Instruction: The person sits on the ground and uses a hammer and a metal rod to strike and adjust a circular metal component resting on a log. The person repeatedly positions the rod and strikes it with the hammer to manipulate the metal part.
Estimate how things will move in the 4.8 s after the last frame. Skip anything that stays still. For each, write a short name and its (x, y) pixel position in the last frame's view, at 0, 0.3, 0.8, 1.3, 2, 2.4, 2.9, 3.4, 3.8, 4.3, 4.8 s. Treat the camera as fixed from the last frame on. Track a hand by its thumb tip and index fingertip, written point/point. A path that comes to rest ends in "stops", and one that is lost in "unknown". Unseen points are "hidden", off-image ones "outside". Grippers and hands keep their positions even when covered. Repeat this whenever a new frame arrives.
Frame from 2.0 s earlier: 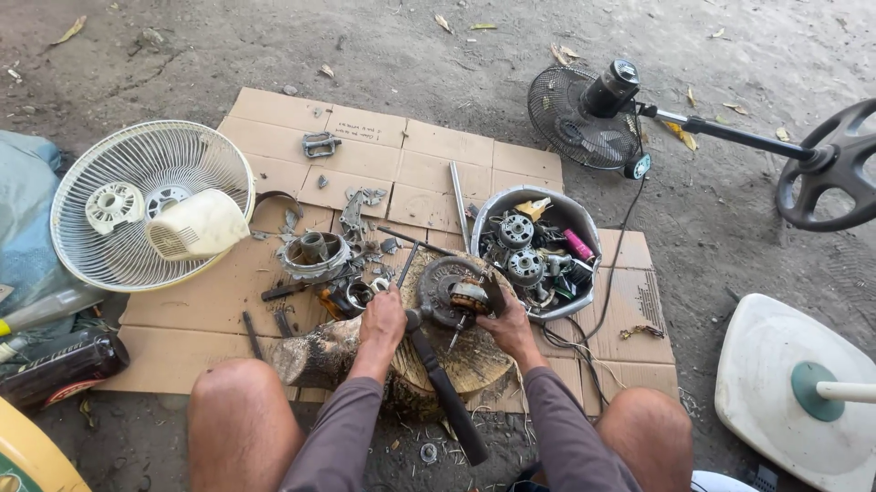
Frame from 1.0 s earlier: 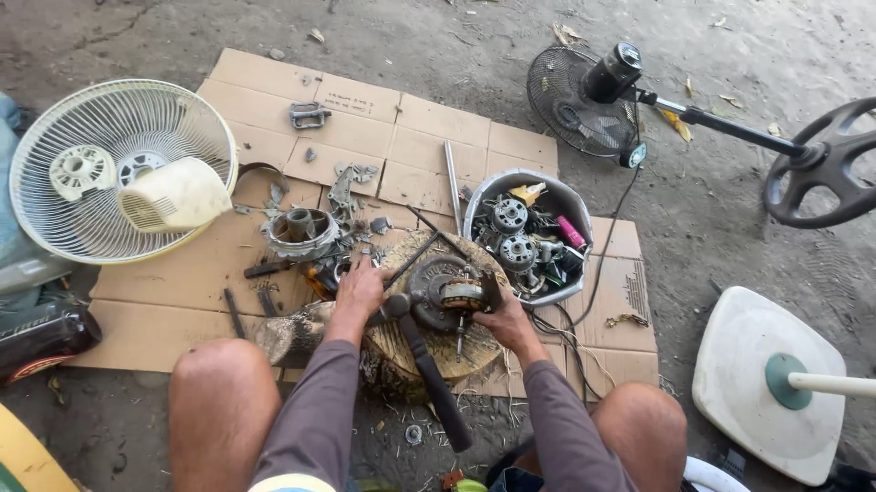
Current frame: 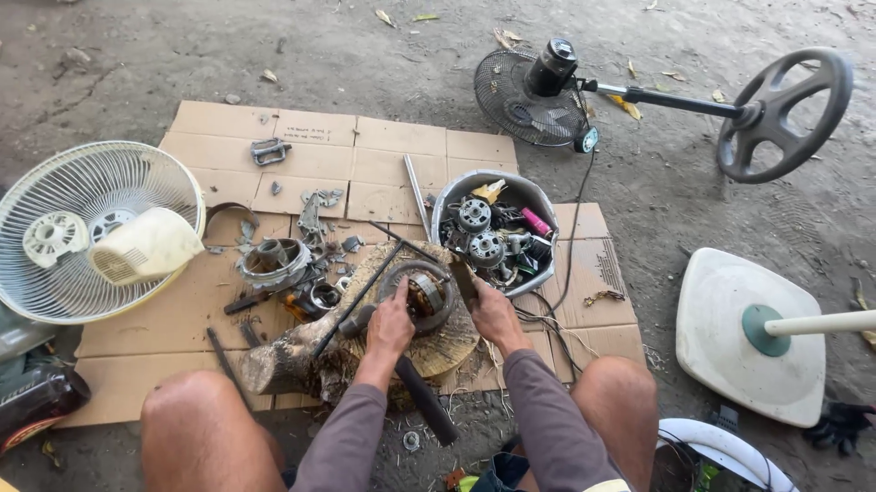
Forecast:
hammer with dark handle: (409, 376) (409, 376) (409, 376) (409, 376) (409, 376) (409, 376) (409, 376) (395, 380) (373, 372) (385, 374) (399, 376)
large knife: (465, 284) (480, 234) (453, 279) (443, 282) (435, 279) stops
left hand: (400, 318)/(405, 280) (404, 319)/(404, 280) (408, 322)/(406, 281) (404, 321)/(408, 282) (406, 321)/(408, 287) (407, 321)/(412, 290) (399, 350)/(373, 355) (411, 377)/(373, 357) (378, 392)/(367, 383) unknown
right hand: (468, 304)/(469, 297) (464, 275)/(468, 271) (465, 296)/(463, 295) (455, 305)/(457, 300) (453, 305)/(456, 300) (448, 308)/(457, 305) (448, 304)/(456, 309) (448, 302)/(455, 307) (447, 303)/(453, 307) (448, 301)/(453, 303) (451, 308)/(455, 303)

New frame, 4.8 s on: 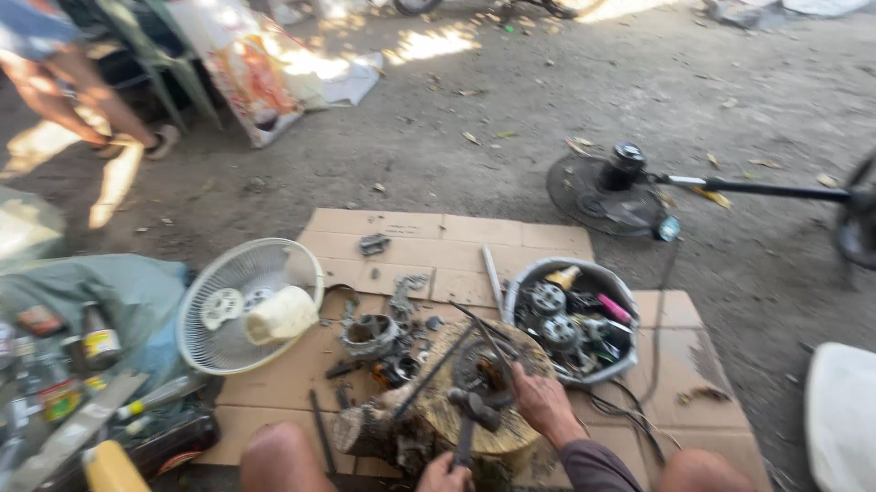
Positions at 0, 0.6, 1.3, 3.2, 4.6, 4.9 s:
hammer with dark handle: (464, 446) (493, 386) (498, 380) (441, 430) (415, 421) (422, 418)
large knife: (498, 353) (501, 362) (504, 363) (487, 368) (506, 356) (507, 356)
left hand: (464, 470)/(470, 469) (480, 400)/(478, 389) (484, 395)/(476, 368) (460, 452)/(463, 452) (440, 437)/(445, 429) (447, 437)/(448, 420)
right hand: (517, 384)/(521, 380) (521, 388)/(522, 390) (522, 390)/(523, 392) (506, 396)/(514, 396) (519, 385)/(524, 390) (519, 385)/(524, 388)

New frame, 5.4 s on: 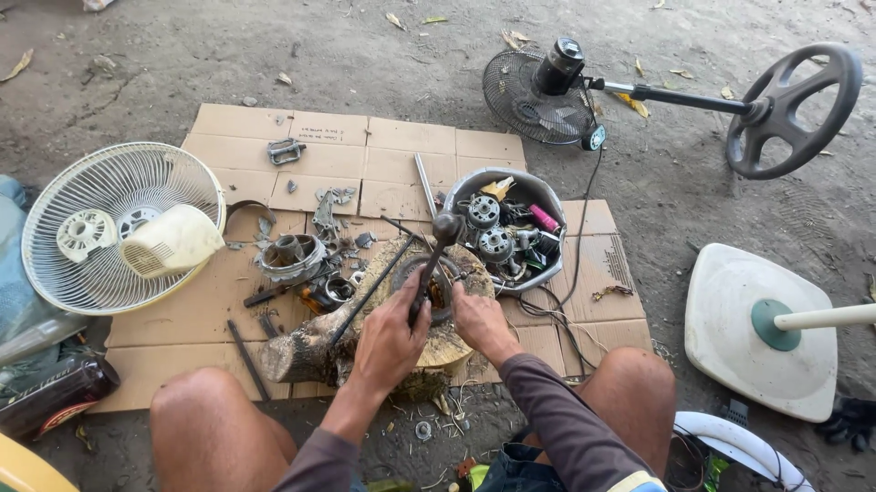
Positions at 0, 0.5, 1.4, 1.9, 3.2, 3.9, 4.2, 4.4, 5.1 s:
hammer with dark handle: (423, 282) (422, 268) (430, 291) (419, 297) (409, 293) (388, 348) (394, 354) (397, 353) (397, 372)
left hand: (425, 300)/(419, 266) (423, 287)/(421, 246) (419, 316)/(423, 284) (416, 317)/(423, 286) (405, 314)/(408, 279) (390, 359)/(385, 320) (390, 368)/(390, 323) (394, 365)/(386, 319) (423, 310)/(411, 297)
right hand: (455, 306)/(459, 302) (454, 308)/(460, 303) (458, 313)/(465, 308) (462, 311)/(467, 304) (461, 316)/(467, 311) (471, 308)/(479, 307) (468, 311)/(477, 309) (467, 306)/(478, 309) (462, 310)/(467, 309)

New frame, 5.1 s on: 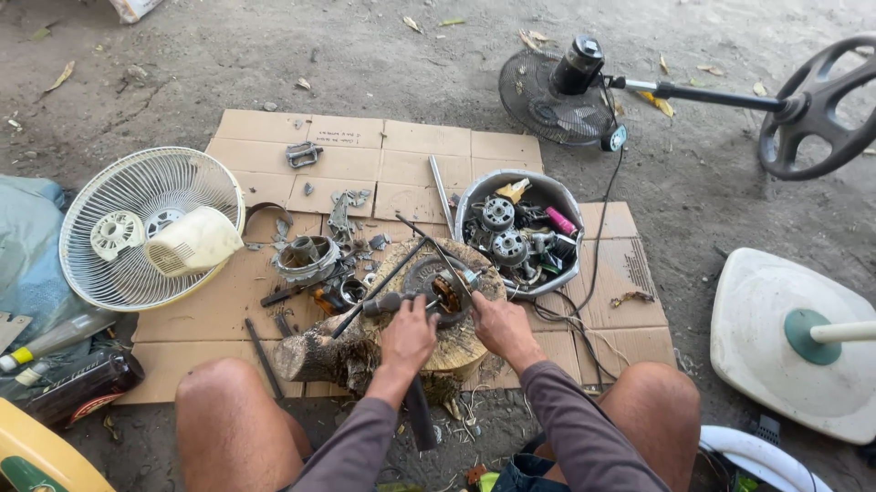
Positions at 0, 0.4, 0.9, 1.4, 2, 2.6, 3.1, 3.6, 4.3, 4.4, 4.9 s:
fan motor stator with copper coils and shaft: (449, 294) (441, 292) (439, 284) (432, 291) (434, 292) (436, 288) (432, 290) (428, 292) (440, 285) stops
left hand: (434, 313)/(423, 300) (406, 312)/(411, 310) (399, 309)/(406, 312) (403, 315)/(411, 305) (425, 313)/(424, 316) (407, 318)/(413, 318) (406, 317)/(411, 318) (435, 305)/(411, 277) (450, 307)/(420, 269) (451, 308)/(421, 269) (457, 304)/(421, 267)
right hand: (474, 313)/(479, 313) (472, 311)/(477, 311) (470, 310)/(474, 305) (468, 314)/(473, 306) (470, 311)/(475, 307) (468, 312)/(470, 305) (467, 314)/(472, 304) (466, 317)/(471, 307) (463, 312)/(467, 305) (461, 312)/(466, 306) (455, 307)/(463, 309)

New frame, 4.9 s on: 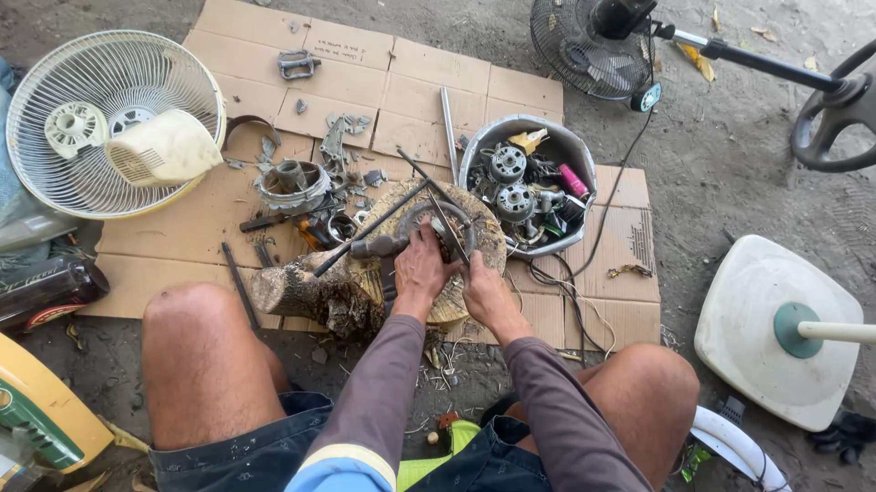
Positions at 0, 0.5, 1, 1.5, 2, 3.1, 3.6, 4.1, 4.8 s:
large knife: (453, 232) (451, 233) (460, 234) (464, 231) (462, 235) (467, 235) (471, 232) (486, 229) (480, 224)
T-shaped metal rod wrench: (374, 225) (374, 225) (374, 225) (385, 216) (333, 182) (405, 227) (406, 265) (399, 226) (384, 228)
left hand: (459, 263)/(426, 218) (457, 263)/(424, 219) (419, 256)/(416, 227) (368, 250)/(356, 249) (333, 238)/(345, 241) (396, 289)/(400, 275) (400, 299)/(408, 287) (394, 283)/(401, 269) (370, 280)/(376, 272)
right hand: (459, 268)/(466, 272) (461, 269)/(465, 268) (459, 260)/(474, 244) (449, 263)/(473, 236) (451, 266)/(468, 239) (453, 263)/(470, 235) (454, 261)/(470, 236) (460, 264)/(479, 242) (457, 265)/(473, 245)

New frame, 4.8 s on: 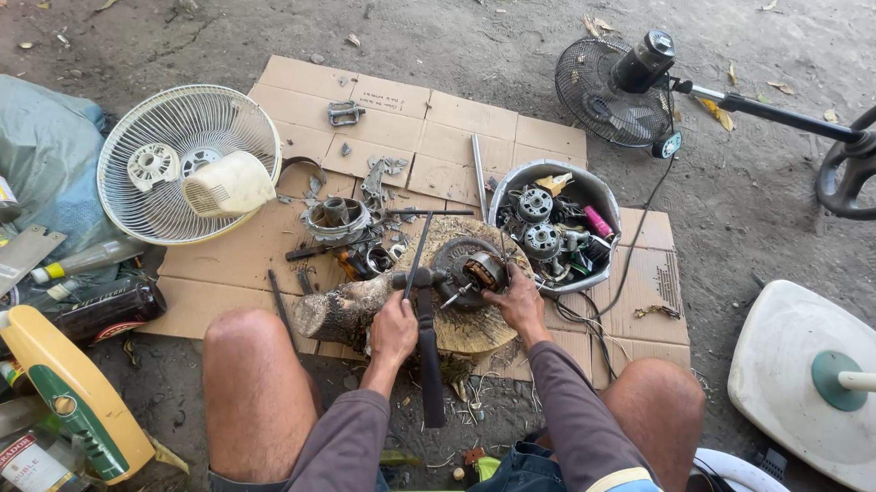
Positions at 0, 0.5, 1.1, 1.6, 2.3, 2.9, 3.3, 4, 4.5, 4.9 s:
large knife: (505, 256) (502, 253) (503, 254) (503, 256) (508, 258) (529, 254) (530, 254) (501, 258) stops
T-shaped metal rod wrench: (418, 257) (430, 275) (400, 267) (394, 268) (418, 259) (405, 272) stops
left hand: (403, 304)/(409, 297) (436, 332)/(432, 326) (408, 318)/(406, 316) (371, 308)/(378, 307) (378, 297)/(392, 280) (502, 290)/(473, 248) (496, 297)/(463, 261) (494, 294)/(465, 261) (496, 293)/(465, 261) (451, 325)/(423, 311)
right hand: (483, 293)/(498, 276) (482, 293)/(498, 273) (482, 294)/(498, 275) (479, 297)/(496, 275) (480, 295)/(498, 276) (514, 277)/(520, 272) (527, 284)/(532, 272) (514, 285)/(514, 284) stops

